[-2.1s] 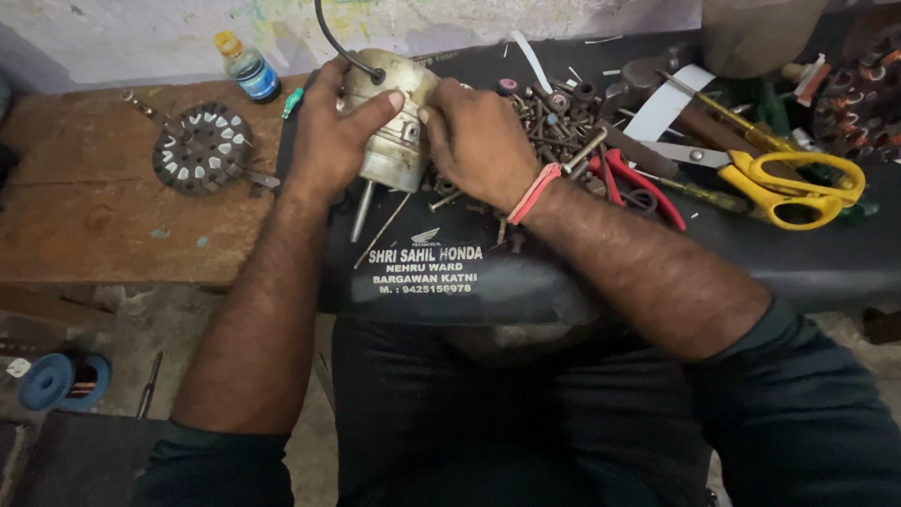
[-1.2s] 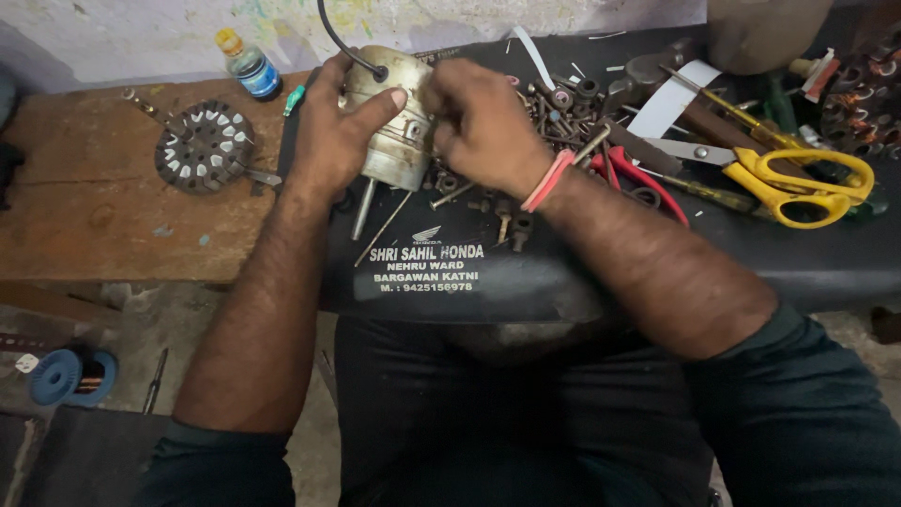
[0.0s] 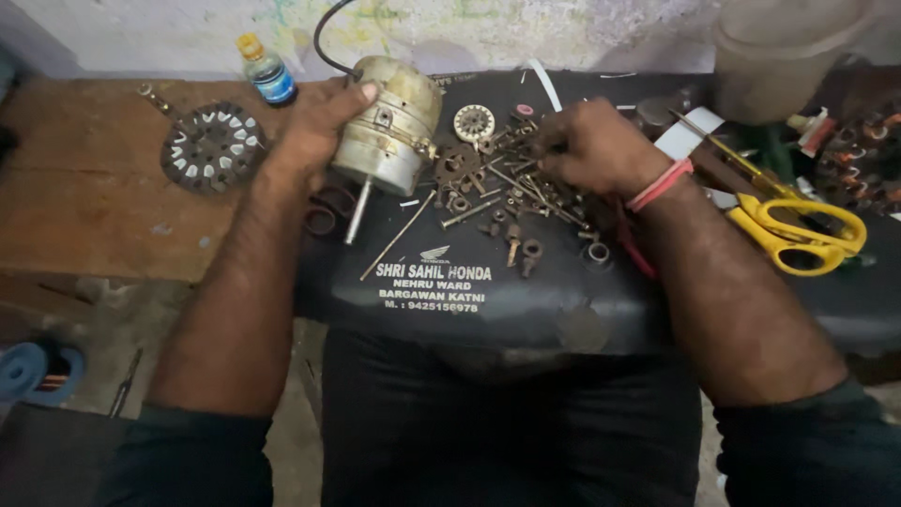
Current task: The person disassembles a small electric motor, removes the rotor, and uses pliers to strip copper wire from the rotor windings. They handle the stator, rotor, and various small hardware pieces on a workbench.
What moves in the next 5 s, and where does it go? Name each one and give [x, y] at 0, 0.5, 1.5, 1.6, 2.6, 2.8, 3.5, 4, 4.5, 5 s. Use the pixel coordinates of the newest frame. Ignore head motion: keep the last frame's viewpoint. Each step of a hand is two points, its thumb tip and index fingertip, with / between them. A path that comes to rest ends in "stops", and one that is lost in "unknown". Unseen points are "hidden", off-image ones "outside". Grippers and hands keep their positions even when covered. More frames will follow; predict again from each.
silver electric motor with black cord: [389, 125] [386, 116] [380, 113] [377, 115] [377, 110] [379, 110] [383, 121] stops
pile of bolts, nuts and washers: [514, 183] [512, 166] [513, 172] [512, 175] [518, 176] [512, 177] [529, 184] [534, 182] [532, 188] [526, 183]
left hand: [373, 86]/[384, 93] [346, 102]/[359, 71] [335, 108]/[359, 76] [334, 109]/[359, 77] [332, 106]/[358, 73] [333, 103]/[358, 72] [316, 87]/[286, 54] [587, 225]/[611, 180] [517, 193]/[520, 179] [556, 210]/[564, 181]
right hand: [550, 165]/[538, 148] [555, 143]/[560, 127] [554, 134]/[537, 106] [548, 144]/[529, 117] [590, 105]/[582, 88] [556, 165]/[545, 138] [624, 70]/[621, 59] [622, 79]/[620, 73] [609, 87]/[611, 81] [603, 87]/[606, 80]

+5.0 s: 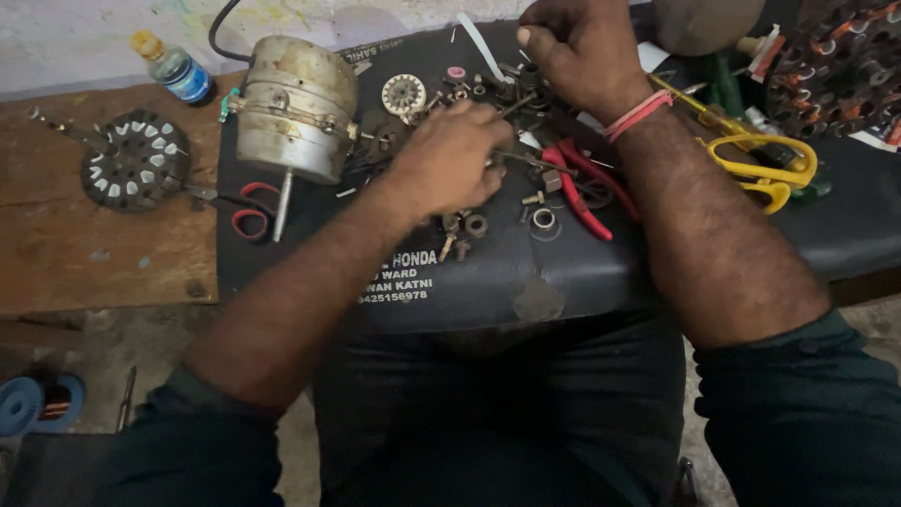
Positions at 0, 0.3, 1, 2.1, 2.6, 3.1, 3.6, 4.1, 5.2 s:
translucent plastic tub of screws: [708, 21] [708, 21] [708, 21] [708, 21] [625, 39] [544, 57] [465, 74] [467, 73] [474, 58]
pile of bolts, nuts and washers: [467, 152] [469, 156] [463, 159] [467, 165] [443, 172] [416, 181] stops
left hand: [496, 177]/[501, 145] [475, 142]/[467, 135] [460, 152]/[465, 131] [484, 105]/[504, 94] unknown
right hand: [525, 37]/[528, 29] [525, 41]/[526, 32] [525, 43]/[528, 37] [541, 27]/[551, 25] [523, 51]/[529, 32] [510, 66]/[509, 26] [536, 15]/[523, 18] [531, 78]/[485, 2] [530, 52]/outside

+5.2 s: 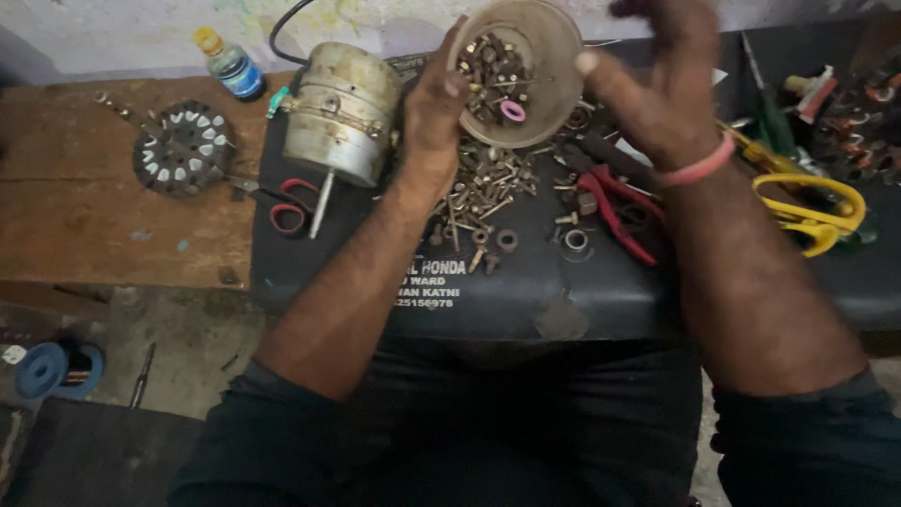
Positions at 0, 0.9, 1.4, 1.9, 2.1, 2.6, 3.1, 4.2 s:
translucent plastic tub of screws: [514, 72] [514, 101] [527, 105] [534, 95] [531, 94] [533, 101] [631, 11] [556, 76]
left hand: [465, 89]/[462, 25] [467, 86]/[478, 35] [455, 90]/[480, 35] [478, 93]/[484, 37] [475, 87]/[482, 38] [470, 88]/[481, 36] [474, 78]/[489, 32] [479, 110]/[489, 34]
right hand: [577, 72]/[588, 4] [542, 110]/[535, 96] [619, 4]/[603, 11] [468, 203]/[480, 107] [490, 198]/[495, 128] [590, 43]/[603, 24] [689, 6]/outside [595, 84]/[618, 55]

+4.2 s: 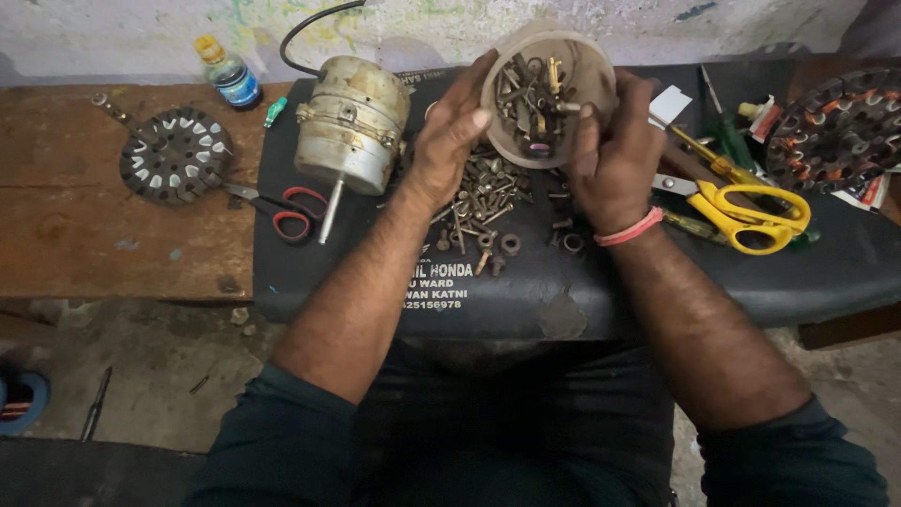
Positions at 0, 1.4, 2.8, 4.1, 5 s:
translucent plastic tub of screws: [546, 99] [543, 118] hidden [701, 380] [676, 357]
pile of bolts, nuts and washers: [486, 194] [486, 194] [486, 194] [486, 194] [457, 170]
left hand: [487, 122]/[491, 58] [498, 111]/[500, 68] [455, 88]/[487, 78] [489, 124]/[500, 92] [311, 98]/[274, 37]
right hand: [589, 103]/[609, 80] [545, 167]/[544, 149] unknown

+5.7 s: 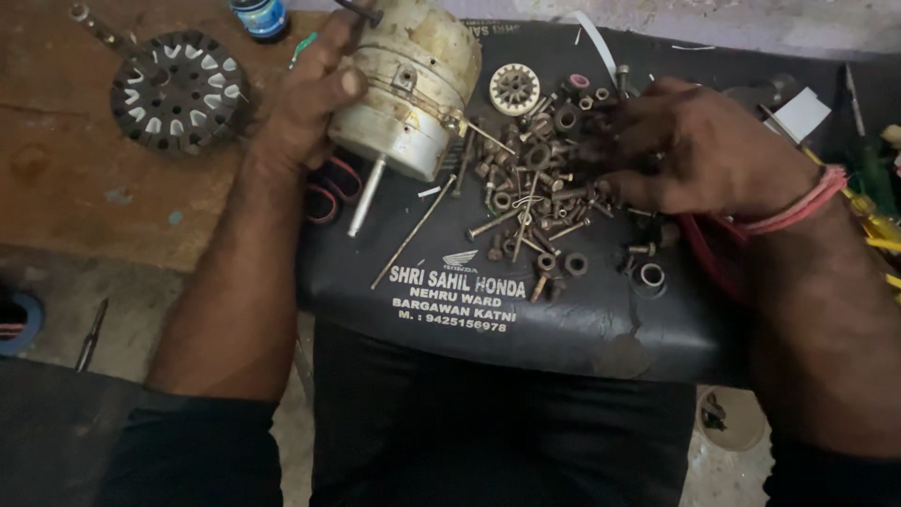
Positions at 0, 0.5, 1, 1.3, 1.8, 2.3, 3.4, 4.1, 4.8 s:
long thin metal rod: [412, 232] [412, 232] [412, 232] [412, 232] [437, 263] [575, 140] [680, 72] stops
pile of bolts, nuts and washers: [546, 176] [556, 177] [566, 198] [574, 197] [612, 169] [612, 169] [605, 224] [604, 215] [599, 203]
left hand: [352, 82]/[387, 8] [340, 63]/[391, 15] [335, 71]/[387, 9] [337, 73]/[390, 12] [348, 69]/[395, 21] [346, 75]/[397, 19] stops
right hand: [619, 192]/[609, 161] [502, 218]/[477, 163] [560, 222]/[555, 187] [574, 180]/[566, 154] [479, 262]/[459, 247] [623, 141]/[608, 137] [561, 242]/[564, 217] [539, 168]/[546, 129] [554, 165]/[550, 141]

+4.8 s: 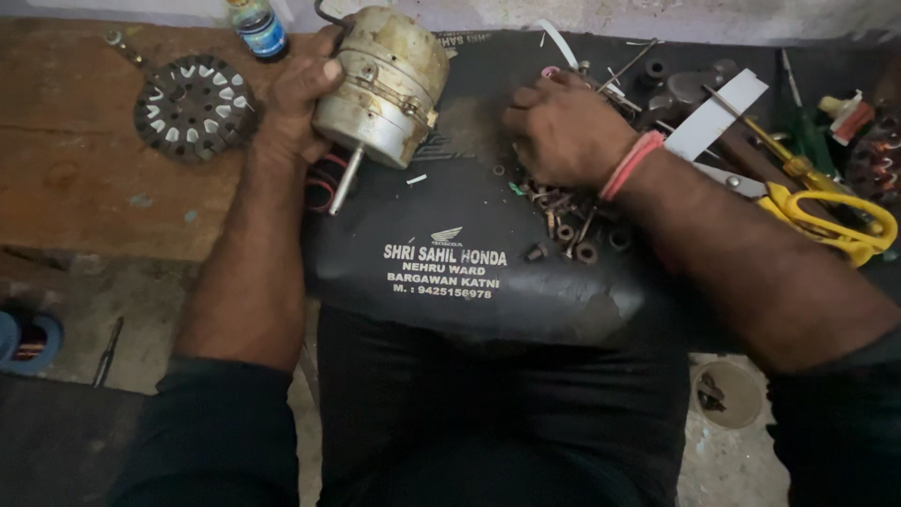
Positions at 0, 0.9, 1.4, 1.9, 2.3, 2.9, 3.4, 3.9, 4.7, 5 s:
silver electric motor with black cord: [381, 87] [387, 91] [403, 95] [429, 73] [433, 83] [416, 94] [421, 94] [416, 92] [398, 106] [409, 108]
pile of bolts, nuts and washers: [570, 183] [569, 182] [583, 184] [583, 184] [583, 184] [580, 177] [595, 187] [631, 168] stops
left hand: [331, 73]/[368, 24] [340, 79]/[373, 26] [403, 85]/[347, 32] [438, 140]/[385, 9] [440, 138]/[397, 9] [421, 179]/[354, 30] [420, 178]/[352, 49] [405, 164]/[347, 47] [378, 56]/outside [407, 24]/outside
right hand: [526, 149]/[521, 128] [509, 171]/[507, 143] [577, 70]/[587, 49] [572, 67]/[582, 60] [596, 59]/[600, 55] [516, 183]/[600, 71] [458, 117]/[479, 111] [477, 99]/[500, 40] [456, 144]/[460, 115] [491, 104]/[507, 27]

